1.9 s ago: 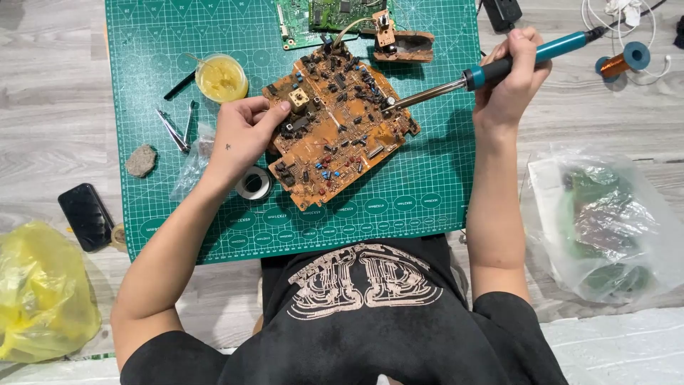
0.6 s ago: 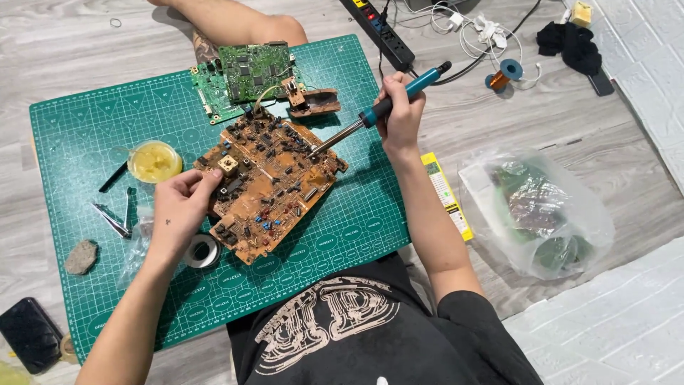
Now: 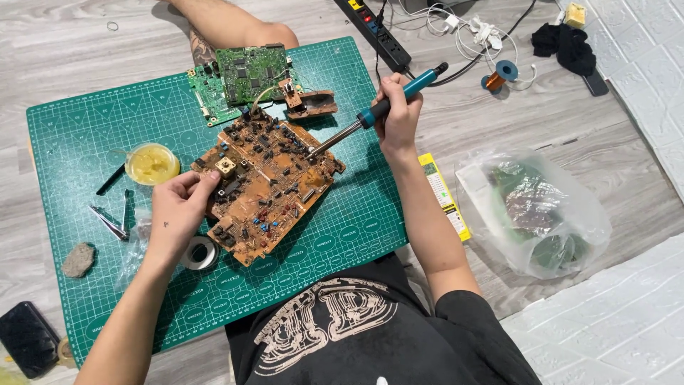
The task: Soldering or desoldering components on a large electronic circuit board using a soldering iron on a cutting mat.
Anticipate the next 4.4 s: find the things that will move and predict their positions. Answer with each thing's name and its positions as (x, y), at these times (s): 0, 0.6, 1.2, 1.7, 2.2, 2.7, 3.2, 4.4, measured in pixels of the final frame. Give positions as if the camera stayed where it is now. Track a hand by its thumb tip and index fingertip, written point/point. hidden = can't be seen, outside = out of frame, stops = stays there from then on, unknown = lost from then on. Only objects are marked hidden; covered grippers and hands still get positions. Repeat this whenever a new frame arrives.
large brown and green circuit board: (266, 186) (268, 183) (270, 185) (270, 185) (270, 182) (236, 173) (230, 176) (234, 178)
teal and black soldering iron: (379, 109) (378, 109) (379, 110) (381, 110) (376, 65) (397, 88) (380, 98) (381, 98)
left hand: (216, 175)/(216, 200) (216, 175)/(221, 191) (218, 177)/(217, 197) (219, 180)/(215, 201) (218, 180)/(214, 192) (174, 172)/(178, 168) (168, 173)/(171, 172) (173, 175)/(179, 169)
right hand: (390, 74)/(385, 97) (387, 81)/(385, 93) (387, 82)/(384, 92) (391, 81)/(389, 95) (397, 75)/(387, 58) (433, 70)/(406, 79) (405, 72)/(387, 89) (404, 71)/(383, 89)

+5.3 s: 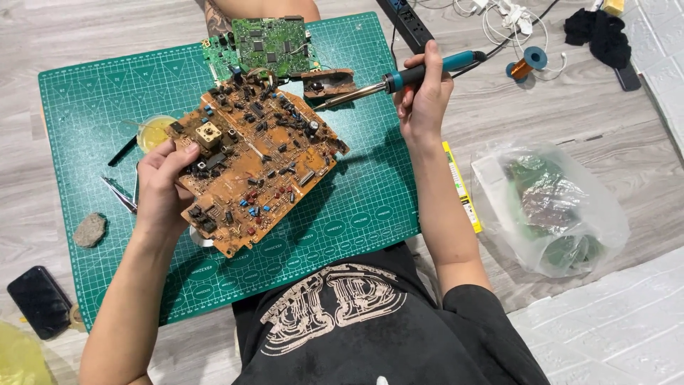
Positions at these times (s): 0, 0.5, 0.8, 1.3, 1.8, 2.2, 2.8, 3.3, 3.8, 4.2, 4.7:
large brown and green circuit board: (254, 163) (263, 165) (265, 165) (268, 164) (272, 163) stops
left hand: (193, 150)/(201, 142) (202, 153)/(211, 140) (213, 156)/(218, 143) (219, 160)/(222, 140) (222, 161)/(228, 153) (224, 163)/(223, 166) (231, 168)/(218, 171) (231, 168)/(221, 168) (219, 154)/(217, 171) (222, 157)/(208, 173) (223, 159)/(208, 174)

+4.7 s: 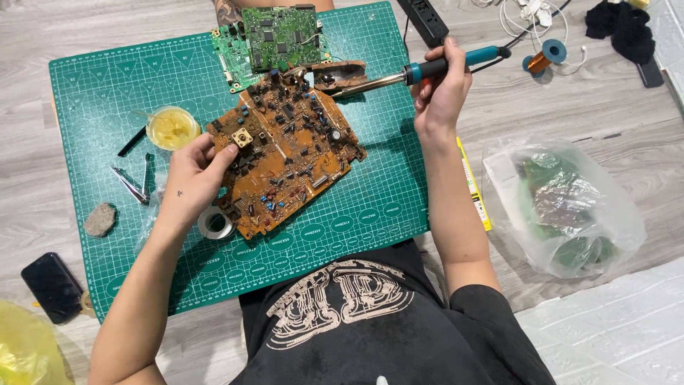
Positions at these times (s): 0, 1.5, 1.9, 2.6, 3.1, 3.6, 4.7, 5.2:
large brown and green circuit board: (283, 153) (286, 146) (287, 145) (303, 155) (299, 149) (302, 151) (323, 191) (322, 193)
teal and black soldering iron: (424, 71) (454, 60) (463, 53) (456, 57) (465, 57) (461, 59) (440, 62) (420, 71)
left hand: (230, 149)/(216, 165) (233, 152)/(216, 170) (243, 165)/(241, 145) (260, 187)/(263, 177) (252, 180)/(251, 168) (256, 184)/(260, 173) (277, 230)/(291, 183) (274, 233)/(286, 187)
right hand: (456, 43)/(434, 61) (496, 63)/(465, 49) (500, 58)/(474, 43) (493, 56)/(465, 49) (494, 54)/(477, 46) (491, 55)/(472, 49) (469, 48)/(448, 58) (449, 50)/(424, 63)

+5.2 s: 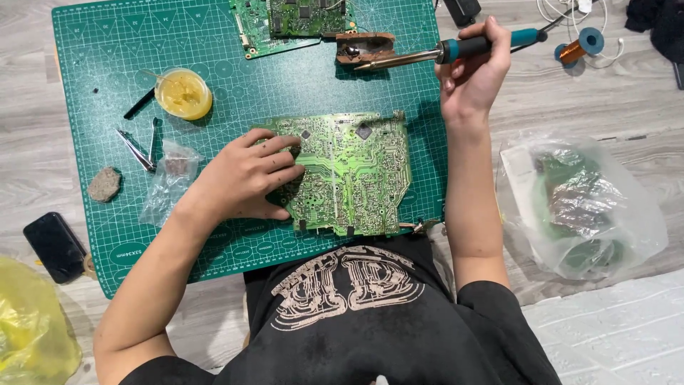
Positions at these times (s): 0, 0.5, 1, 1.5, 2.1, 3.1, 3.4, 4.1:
teal and black soldering iron: (462, 47) (454, 69) (438, 75) (436, 81) (433, 88) stops
left hand: (284, 212)/(300, 164) (286, 214)/(299, 160) (295, 217)/(296, 162) (295, 218)/(296, 162) (294, 218)/(297, 162) (294, 218)/(295, 162) (292, 217)/(295, 162) (304, 224)/(296, 165)
right hand: (499, 25)/(468, 39) (489, 28)/(465, 61) (464, 33)/(441, 64) (463, 39)/(446, 71) (461, 46)/(446, 82) (462, 53)/(448, 88) (461, 56)/(443, 92) (461, 49)/(437, 88)

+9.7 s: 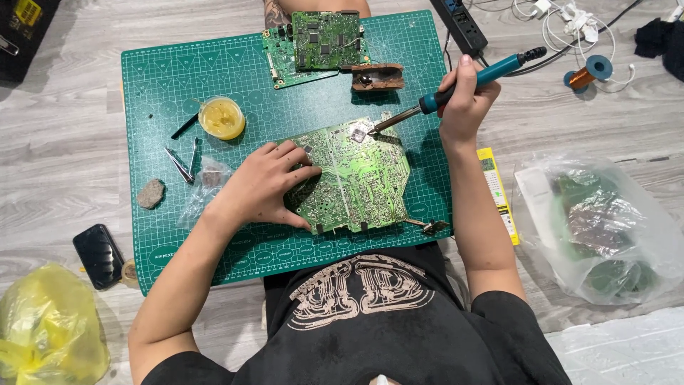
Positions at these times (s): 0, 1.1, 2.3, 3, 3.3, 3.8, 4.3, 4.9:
left hand: (311, 230)/(319, 166) (309, 230)/(319, 167) (291, 151)/(278, 152) (228, 117)/(225, 133) (222, 117)/(222, 132) (223, 118)/(223, 131) (210, 111)/(211, 127) (216, 113)/(213, 117)
right hand: (468, 60)/(446, 90) (468, 60)/(445, 91) (470, 61)/(449, 91) (465, 60)/(447, 83) (456, 63)/(441, 85) stops

